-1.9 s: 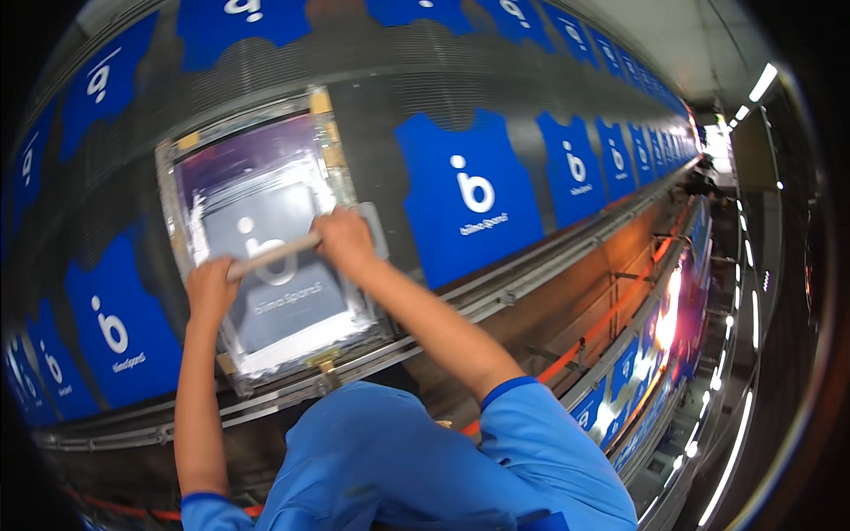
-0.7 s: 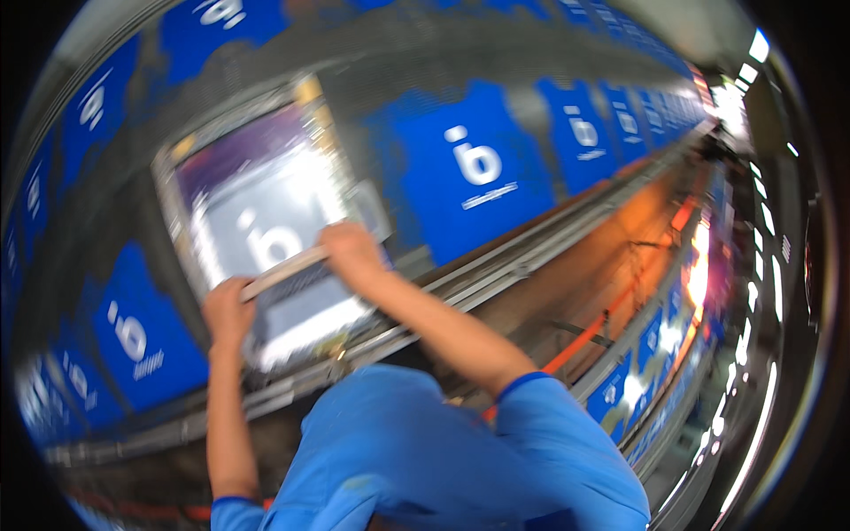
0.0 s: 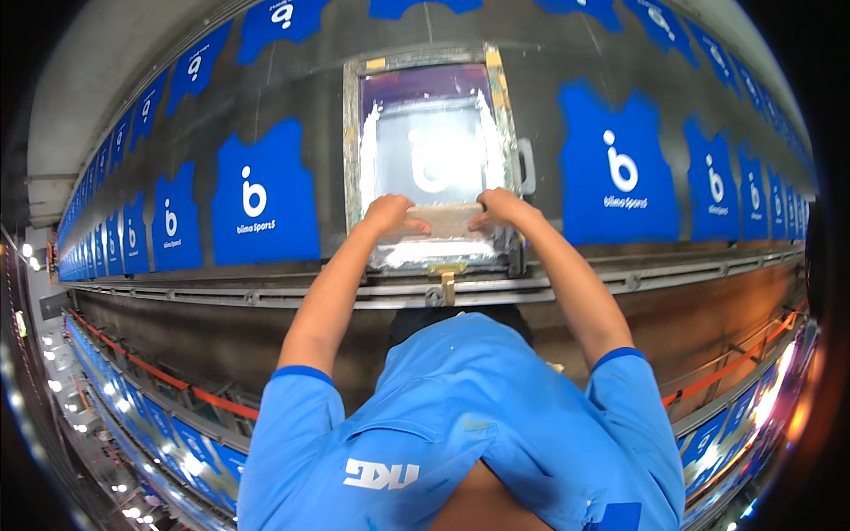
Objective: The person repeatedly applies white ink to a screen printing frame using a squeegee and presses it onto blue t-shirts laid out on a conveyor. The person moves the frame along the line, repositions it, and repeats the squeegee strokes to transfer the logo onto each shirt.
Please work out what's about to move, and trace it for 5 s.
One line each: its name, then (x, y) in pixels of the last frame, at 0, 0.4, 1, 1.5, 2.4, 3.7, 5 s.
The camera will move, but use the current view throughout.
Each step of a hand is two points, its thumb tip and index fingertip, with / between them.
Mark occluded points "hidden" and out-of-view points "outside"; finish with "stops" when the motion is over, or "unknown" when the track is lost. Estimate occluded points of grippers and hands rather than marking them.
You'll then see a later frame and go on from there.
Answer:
wooden squeegee: (444, 219) (438, 109) (450, 193) (346, 251) (271, 147) (275, 196) (276, 133)
metal screen printing frame: (430, 162) (430, 162) (442, 163) (330, 179) (266, 186) (260, 188) (268, 187)
left hand: (428, 234)/(407, 218) (423, 123)/(410, 109) (421, 210)/(430, 190) (319, 263)/(321, 250) (248, 168)/(256, 156) (259, 212)/(260, 206) (253, 153)/(258, 140)
right hand: (473, 229)/(482, 211) (533, 150)/(540, 143) (528, 130)/(529, 127) (428, 132)/(429, 130) (317, 153)/(316, 128) (306, 189)/(311, 178) (299, 137)/(315, 124)

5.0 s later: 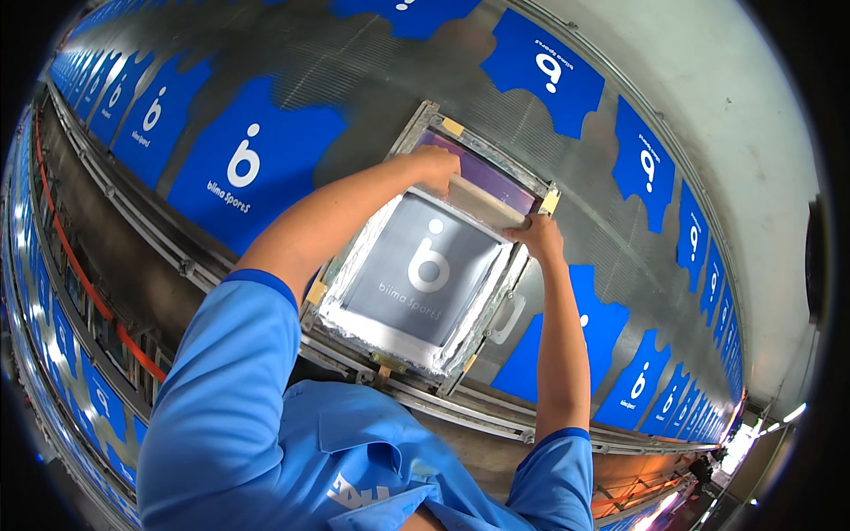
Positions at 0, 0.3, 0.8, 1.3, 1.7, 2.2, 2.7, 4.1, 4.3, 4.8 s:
wooden squeegee: (481, 203) (462, 240) (412, 325) (479, 202) (408, 323) (424, 313) (478, 203) (235, 247) (230, 235) (305, 106)
metal screen printing frame: (430, 252) (430, 252) (430, 252) (430, 252) (430, 252) (430, 252) (430, 252) (256, 156) stops
left hand: (441, 199)/(451, 185) (422, 233)/(430, 223) (368, 312)/(381, 304) (441, 196)/(449, 182) (364, 305)/(375, 300) (406, 318)/(389, 290) (459, 204)/(458, 182) (201, 234)/(214, 227) (197, 224)/(213, 217) (274, 108)/(289, 97)
right hand: (504, 236)/(523, 235) (486, 272)/(502, 270) (451, 343)/(457, 332) (502, 233)/(519, 230) (446, 341)/(452, 331) (441, 331)/(456, 325) (522, 289)/(528, 285) (352, 184)/(358, 186) (349, 189)/(356, 191) (330, 126)/(351, 112)

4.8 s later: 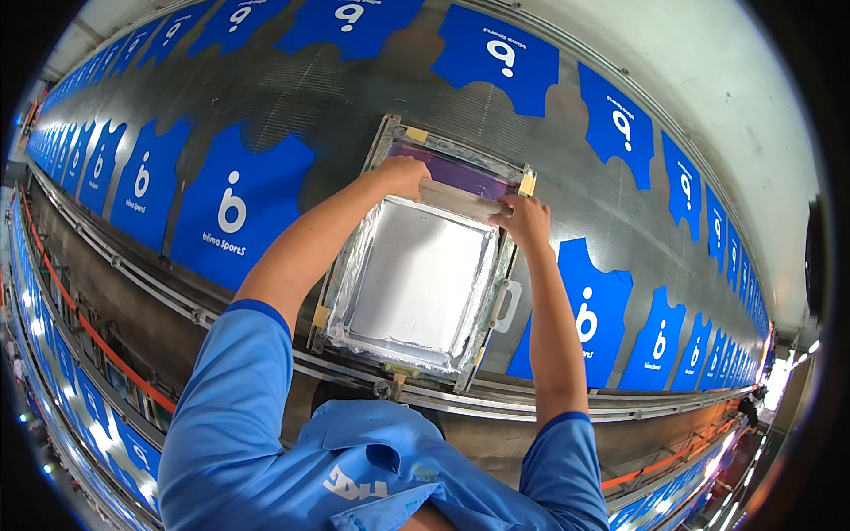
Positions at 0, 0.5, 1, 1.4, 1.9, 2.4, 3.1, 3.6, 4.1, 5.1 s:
wooden squeegee: (456, 200) (421, 308) (417, 310) (455, 205) (405, 343) (460, 193) (405, 347) (457, 191) (408, 333) (458, 219)
left hand: (417, 203)/(425, 186) (377, 303)/(388, 294) (371, 306)/(382, 294) (417, 209)/(422, 189) (366, 336)/(374, 326) (417, 195)/(420, 178) (360, 341)/(375, 329) (418, 190)/(422, 172) (365, 327)/(377, 318) (436, 225)/(438, 199)
right hand: (493, 223)/(506, 206) (458, 319)/(464, 310) (463, 324)/(468, 316) (487, 227)/(502, 218) (451, 353)/(454, 343) (489, 213)/(506, 203) (450, 358)/(453, 349) (487, 214)/(504, 206) (453, 346)/(457, 337) (525, 277)/(532, 274)

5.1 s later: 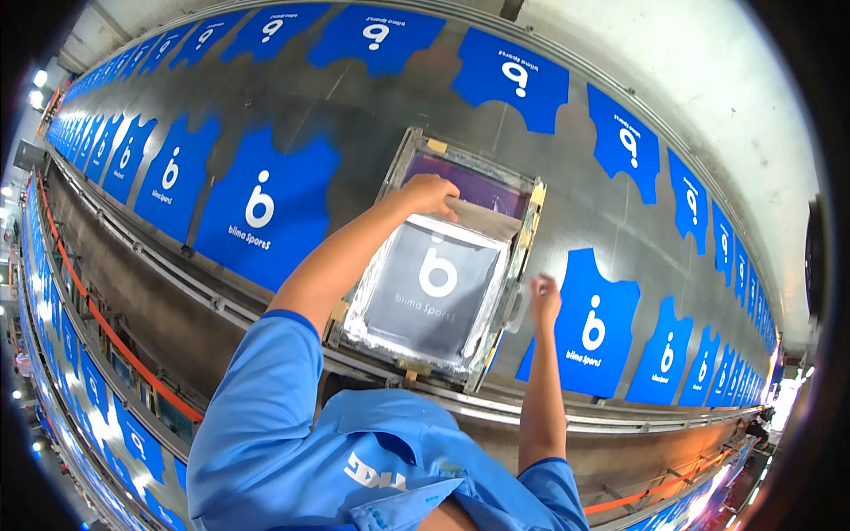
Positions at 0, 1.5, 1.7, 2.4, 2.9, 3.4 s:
wooden squeegee: (473, 218) (201, 232) (168, 215) (124, 193) (116, 192) (152, 127)
metal screen printing frame: (438, 262) (229, 171) (193, 164) (141, 155) stops
left hand: (452, 222)/(454, 199) (185, 229)/(191, 213) (154, 215)/(160, 201) (114, 187)/(117, 185) (109, 191)/(111, 186) (142, 131)/(147, 123)
right hand: (535, 277)/(542, 275) (289, 139)/(305, 135) (242, 131)/(256, 127) (163, 148)/(170, 146) (161, 152)/(167, 150) (150, 135)/(155, 120)

